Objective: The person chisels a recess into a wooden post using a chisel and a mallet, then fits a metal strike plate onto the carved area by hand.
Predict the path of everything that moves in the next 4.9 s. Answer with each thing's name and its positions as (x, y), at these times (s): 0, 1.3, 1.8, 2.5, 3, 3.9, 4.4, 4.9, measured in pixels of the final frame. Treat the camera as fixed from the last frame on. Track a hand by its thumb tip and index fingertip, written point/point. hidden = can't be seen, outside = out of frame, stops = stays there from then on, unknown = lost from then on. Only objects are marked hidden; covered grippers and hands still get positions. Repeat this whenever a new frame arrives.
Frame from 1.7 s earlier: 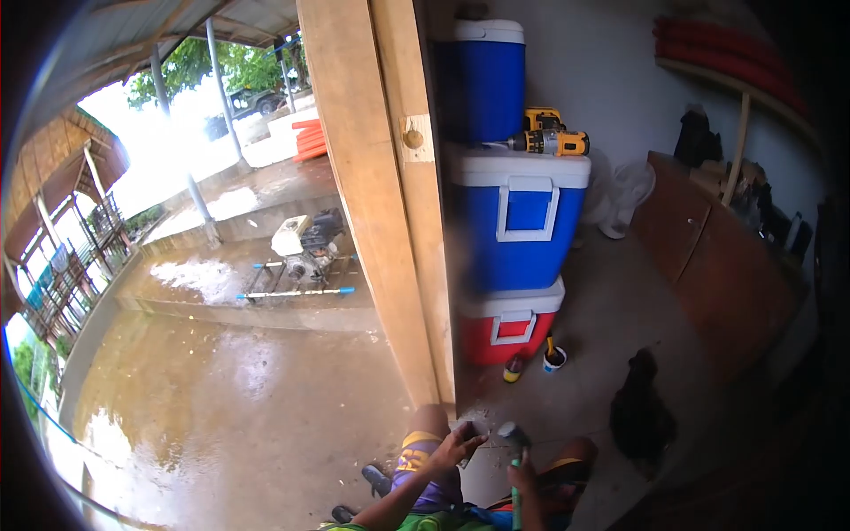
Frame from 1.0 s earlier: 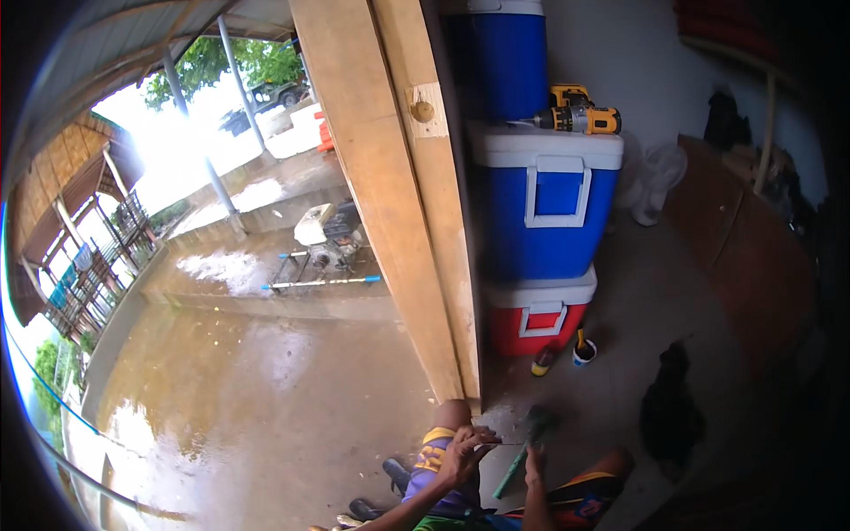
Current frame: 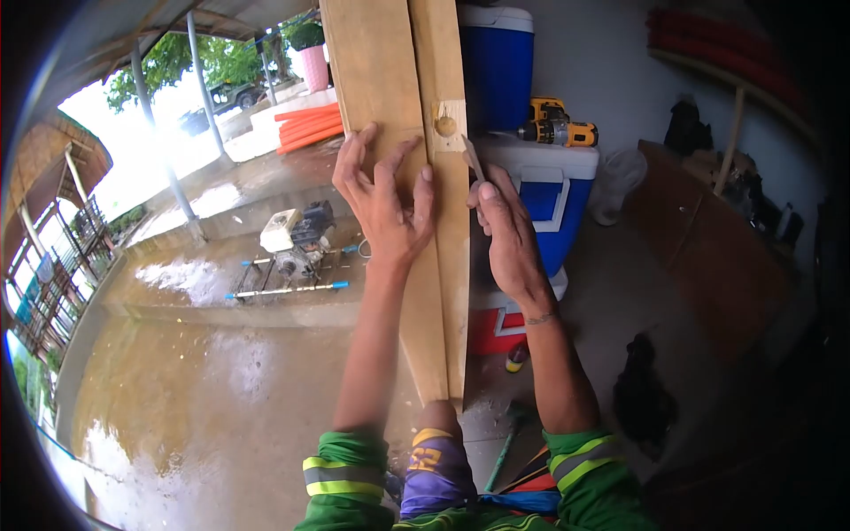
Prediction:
flat steel chisel blade: (477, 167) (454, 175) (458, 176) (456, 174) (457, 169) (460, 168) (460, 162) (460, 159)
left hand: (424, 170)/(408, 141) (430, 184)/(436, 147) (438, 187)/(441, 152) (431, 193)/(439, 150) (433, 193)/(441, 150) (440, 180)/(440, 150) stops
right hand: (475, 187)/(471, 165) (458, 174)/(446, 176) (461, 175)/(450, 179) (457, 175)/(445, 180) (457, 171)/(446, 181) (462, 168)/(450, 178) (465, 161)/(453, 176) (463, 157)/(451, 172)

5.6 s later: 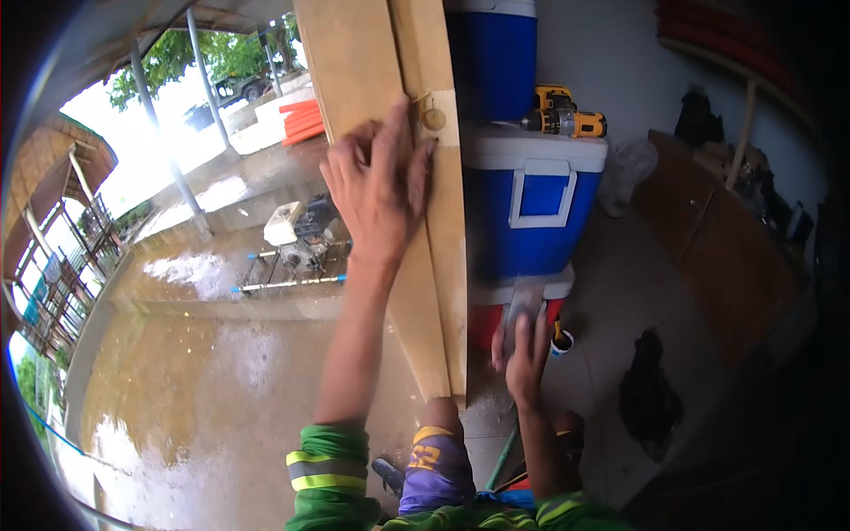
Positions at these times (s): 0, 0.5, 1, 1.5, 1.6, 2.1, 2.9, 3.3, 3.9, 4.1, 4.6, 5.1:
flat steel chisel blade: (525, 312) (503, 459) (500, 458) (503, 457) (501, 457) (503, 459) (450, 149) (449, 152) (449, 151) (448, 151) (450, 144) (453, 164)
left hand: (425, 145)/(403, 103) (492, 225)/(506, 219) (420, 115)/(432, 93) (450, 168)/(451, 152) (434, 126)/(437, 107) (428, 126)/(432, 104) (416, 154)/(438, 111) (420, 159)/(435, 119) (433, 166)/(434, 118) (428, 166)/(429, 121) (422, 158)/(432, 115) (426, 198)/(451, 145)
right hand: (529, 315)/(516, 316) (502, 451)/(508, 446) (501, 448)/(508, 441) (502, 450)/(504, 448) (501, 451)/(505, 446) (505, 445)/(506, 444) (451, 150)/(438, 160) (446, 154)/(436, 165) (450, 153)/(436, 158) (450, 153)/(436, 154) (441, 148)/(434, 152) (455, 168)/(441, 170)

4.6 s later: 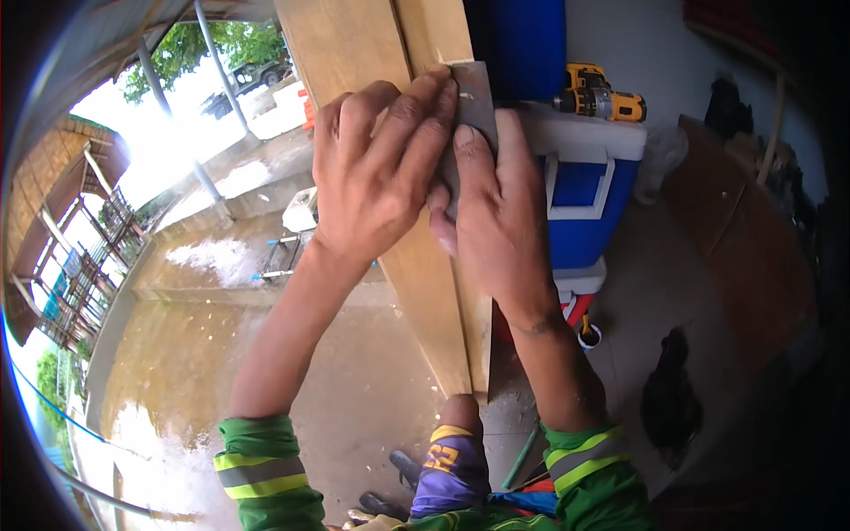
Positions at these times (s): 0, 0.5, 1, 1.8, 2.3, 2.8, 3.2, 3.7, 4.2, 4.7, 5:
flat steel chisel blade: (470, 127) (475, 154) (485, 144) (485, 138) (476, 129) (513, 408) (513, 466) (486, 435) (475, 424) (478, 416) (493, 412)
green-handled mallet: (534, 431) (534, 431) (534, 431) (534, 431) (534, 431) (534, 431) (534, 431) (537, 422) (579, 400) (560, 455) (578, 452)
left hand: (434, 146)/(445, 91) (442, 196)/(472, 130) (438, 192)/(479, 123) (437, 181)/(475, 114) (438, 169)/(467, 116) (483, 353)/(523, 310) (510, 480)/(514, 463) (486, 443)/(488, 435) (471, 426)/(480, 410) (465, 411)/(483, 391) (490, 411)/(491, 391)
right hand: (459, 134)/(451, 137) (477, 160)/(460, 161) (487, 146)/(467, 152) (480, 143)/(472, 123) (472, 134)/(469, 111) (508, 329)/(501, 305) (564, 436)/(559, 437) (508, 461)/(513, 463) (551, 452)/(553, 444) (540, 456)/(540, 465) (559, 450)/(555, 456)

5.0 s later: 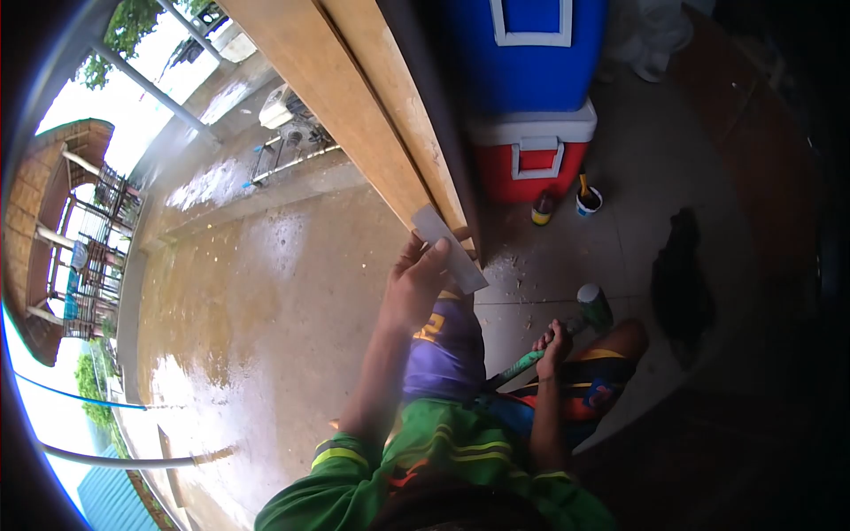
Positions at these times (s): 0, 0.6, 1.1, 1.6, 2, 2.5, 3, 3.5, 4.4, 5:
flat steel chisel blade: (450, 248) (466, 136) outside outside outside outside outside outside outside outside
green-handled mallet: (578, 324) (584, 296) (552, 195) (442, 70) (509, 174) (398, 104) (393, 38) (368, 121) (376, 100) (362, 99)
left hand: (443, 244)/(447, 223) (446, 151)/(483, 114) outside outside outside outside outside outside outside outside
right hand: (557, 320)/(553, 328) (566, 298)/(564, 308) (561, 231)/(584, 189) (529, 62)/outside (561, 178)/(546, 139) (490, 119)/(504, 50) (474, 60)/outside (461, 136)/(479, 31) (511, 86)/outside (482, 80)/outside

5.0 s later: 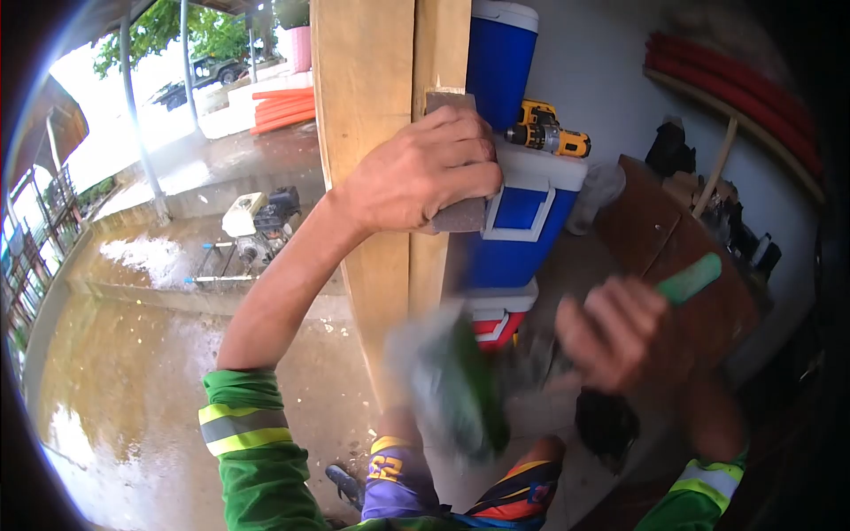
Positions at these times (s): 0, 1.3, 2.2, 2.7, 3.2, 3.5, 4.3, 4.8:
flat steel chisel blade: (456, 162) (450, 156) (465, 237) (439, 128) (444, 39) (473, 48) (459, 43) (480, 60)
green-handled mallet: (507, 364) (519, 313) (594, 351) (513, 454) (517, 457) (543, 426) (617, 346) (649, 320)
left hand: (472, 209)/(480, 184) (463, 197)/(472, 180) (472, 226)/(491, 223) (443, 107)/(498, 76) (460, 6)/outside (491, 32)/(498, 10) (462, 57)/(467, 29) (459, 74)/(473, 56)
right hand: (551, 350)/(579, 299) (576, 303)/(581, 282) (596, 379)/(616, 341) (518, 466)/(509, 478) (522, 469)/(513, 480) (542, 443)/(536, 447) (600, 397)/(611, 363) (636, 379)/(642, 355)

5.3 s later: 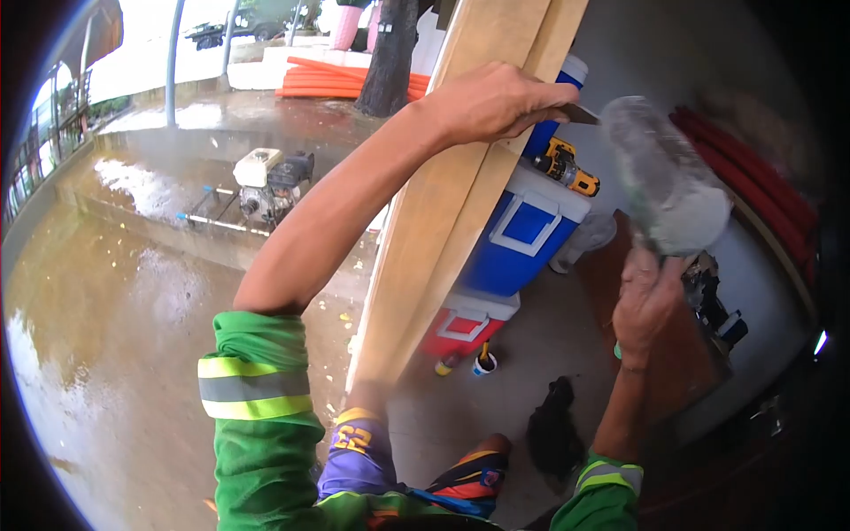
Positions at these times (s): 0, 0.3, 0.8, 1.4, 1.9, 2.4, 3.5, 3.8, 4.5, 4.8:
flat steel chisel blade: (568, 113) (574, 117) (569, 123) (544, 371) (517, 216) (549, 330) (552, 149) stops
green-handled mallet: (661, 212) (732, 299) (667, 228) (588, 390) (602, 411) (581, 376) (569, 358) (595, 319) (601, 297) (603, 263)
left hand: (555, 121)/(562, 109) (550, 121)/(564, 107) (549, 123)/(559, 111) (532, 389)/(535, 379) (522, 228)/(520, 188) (542, 350)/(577, 309) (568, 175)/(580, 155) (575, 163)/(582, 151) stops
right hand: (649, 251)/(646, 241) (679, 282)/(679, 246) (655, 271)/(645, 254) (549, 396)/(550, 396) (573, 403)/(569, 416) (542, 366)/(542, 362) (562, 372)/(543, 349) (590, 337)/(568, 305) (599, 319)/(573, 282) (604, 287)/(569, 257)

